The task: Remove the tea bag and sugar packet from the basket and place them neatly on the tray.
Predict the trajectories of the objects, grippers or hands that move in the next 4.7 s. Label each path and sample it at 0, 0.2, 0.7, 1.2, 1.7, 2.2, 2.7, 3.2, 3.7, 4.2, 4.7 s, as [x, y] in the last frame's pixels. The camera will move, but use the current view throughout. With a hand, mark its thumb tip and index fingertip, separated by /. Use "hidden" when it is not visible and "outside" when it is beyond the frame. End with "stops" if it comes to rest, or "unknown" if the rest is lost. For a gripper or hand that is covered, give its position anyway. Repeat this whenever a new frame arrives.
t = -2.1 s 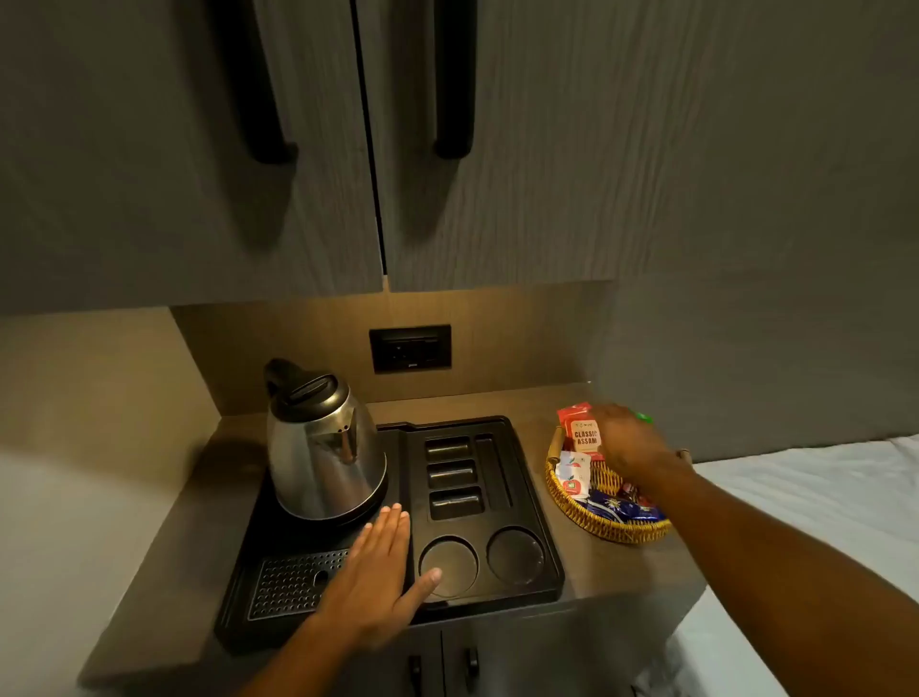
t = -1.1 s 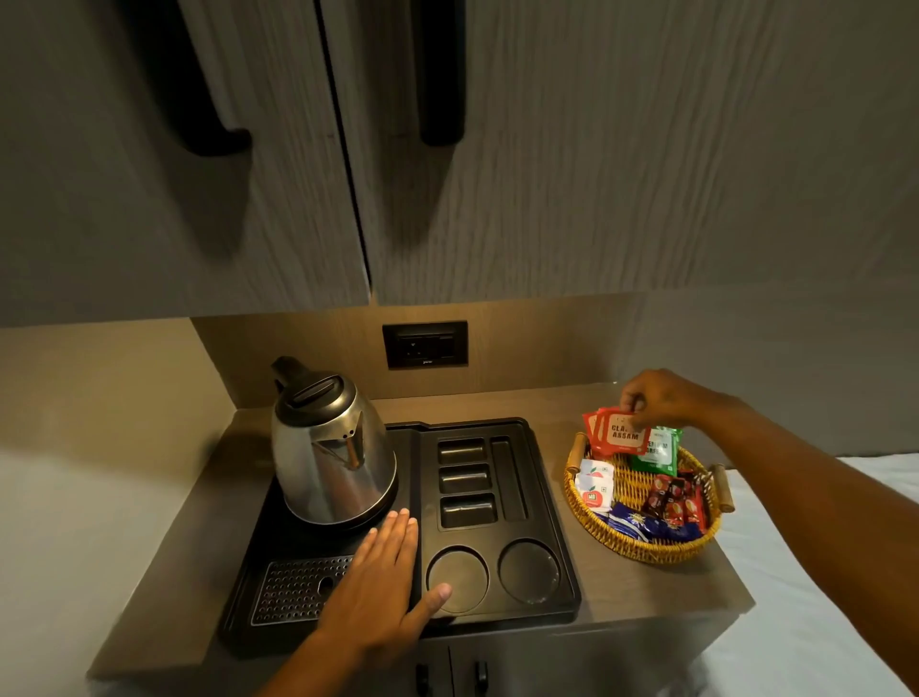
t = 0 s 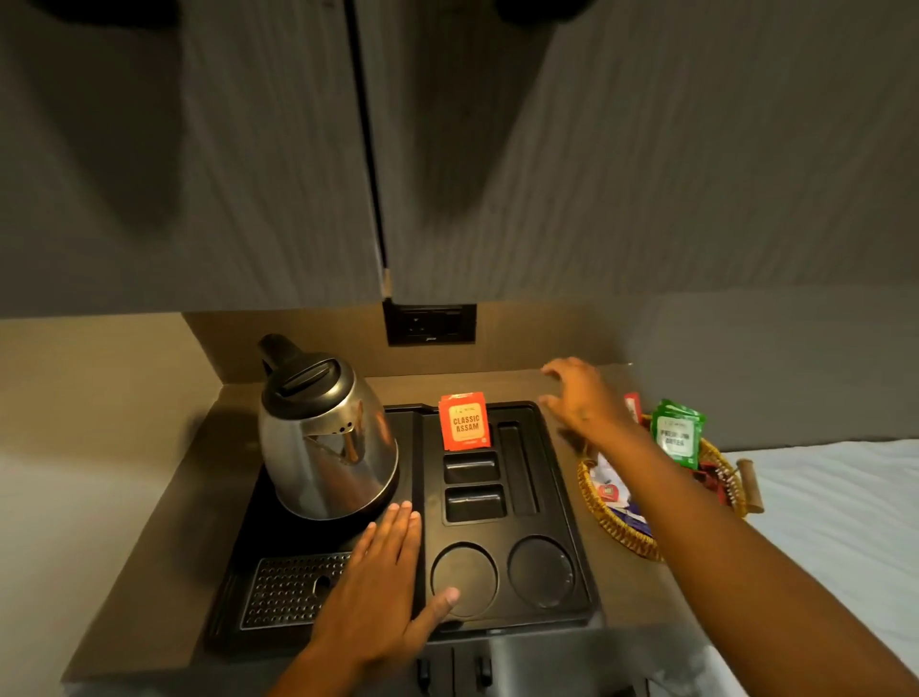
green Premium Green tea bags: [676, 435] [670, 433] [684, 444] [506, 445] [472, 458] stops
white sugar packets: [606, 477] [606, 477] [606, 477] [606, 477] [606, 477] [606, 477] [626, 471] [473, 501] stops
blue stick sachets: [632, 517] [632, 517] [632, 517] [632, 517] [632, 517] [632, 517] [632, 517] [632, 517] [636, 511] [640, 507] [511, 434]
right hand: [556, 402]/[559, 372] [654, 437]/[668, 398] [680, 439]/[684, 432] [506, 434]/[502, 428] [471, 446]/[468, 440] [618, 473]/[618, 445] [621, 474]/[629, 471] [474, 504]/[474, 490] [645, 535]/[634, 495] [637, 524]/[637, 508] [511, 437]/[516, 433]

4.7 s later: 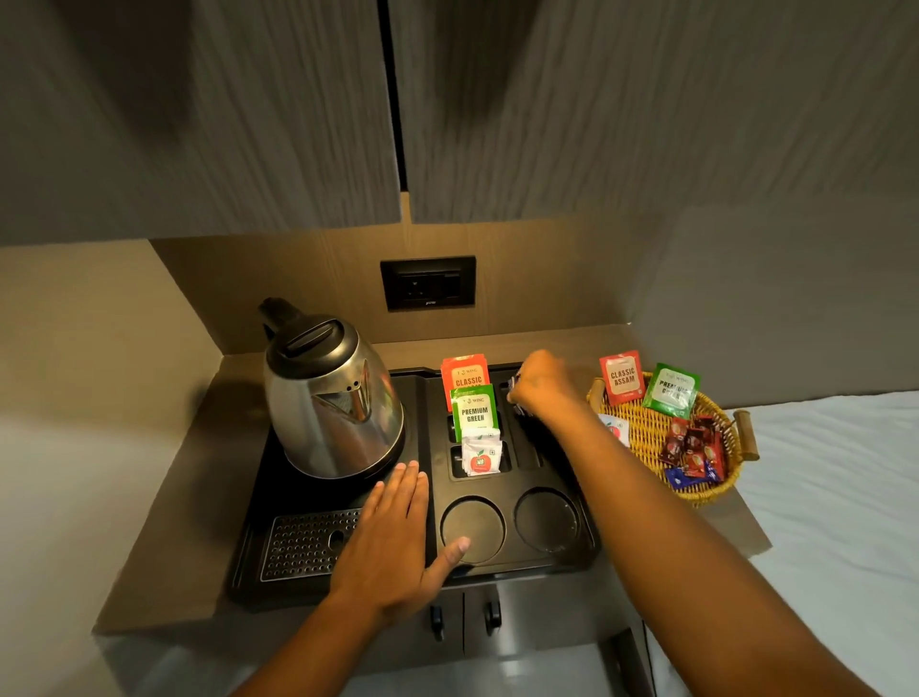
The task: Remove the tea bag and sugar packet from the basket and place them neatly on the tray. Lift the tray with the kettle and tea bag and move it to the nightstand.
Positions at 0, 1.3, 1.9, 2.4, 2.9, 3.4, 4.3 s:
red Classic Assam tea bags: [465, 374] [465, 374] [465, 374] [465, 374] [466, 374] [460, 354] outside
green Premium Green tea bags: [475, 411] [475, 411] [475, 411] [475, 411] [475, 411] [468, 393] outside
white sugar packets: [481, 456] [481, 456] [481, 456] [481, 456] [481, 453] [475, 439] outside
blue stick sachets: [514, 392] [516, 395] [516, 395] [516, 395] [519, 395] [519, 375] outside
red coffee sachets: [688, 443] [688, 443] [688, 443] [688, 443] [518, 437] [522, 429] outside
black serving tray: [418, 477] [418, 477] [418, 477] [418, 477] [415, 478] [406, 469] outside
steel electric kettle: [333, 398] [333, 398] [333, 398] [333, 398] [334, 400] [299, 381] outside
left hand: [464, 535]/[424, 465] [463, 535]/[423, 464] [463, 536]/[422, 465] [448, 525]/[426, 479] [275, 467]/[265, 483] [239, 447]/[250, 467] [909, 562]/[825, 548]
right hand: [514, 396]/[519, 392] [662, 425]/[677, 427] [513, 419]/[522, 415] [544, 432]/[553, 419] [535, 434]/[545, 444] [559, 401]/[560, 411] outside

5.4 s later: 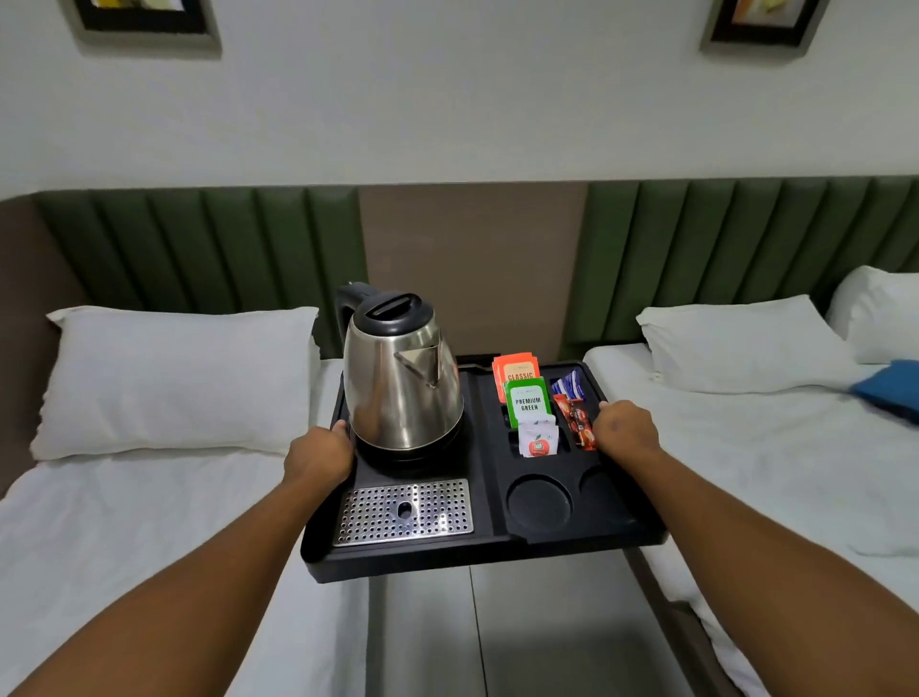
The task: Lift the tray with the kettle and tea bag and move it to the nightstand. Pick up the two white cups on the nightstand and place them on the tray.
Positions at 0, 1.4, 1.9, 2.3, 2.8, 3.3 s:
red Classic Assam tea bags: [517, 369] [480, 389] stops
green Premium Green tea bags: [528, 400] [483, 401] stops
white sugar packets: [538, 437] [486, 415] stops
blue stick sachets: [567, 387] [498, 394] stops
red coffee sachets: [576, 421] [499, 407] stops
black serving tray: [478, 463] [464, 417] [466, 412] stops
steel electric kettle: [401, 372] [437, 389] stops
white cup: hidden [532, 402] [532, 402] [532, 402] [522, 405] [485, 427]
white cup: hidden [544, 397] [544, 397] [544, 397] [542, 391] [506, 426]
left hand: [338, 419]/[329, 451] [412, 411]/[409, 421] [411, 413]/[404, 420] [530, 420]/[526, 399] [524, 415]/[520, 400] [489, 438]/[482, 420]
right hand: [601, 410]/[606, 423] [510, 409]/[511, 410] [515, 399]/[517, 400] [547, 407]/[549, 391] [536, 400]/[542, 383] [502, 433]/[506, 416]

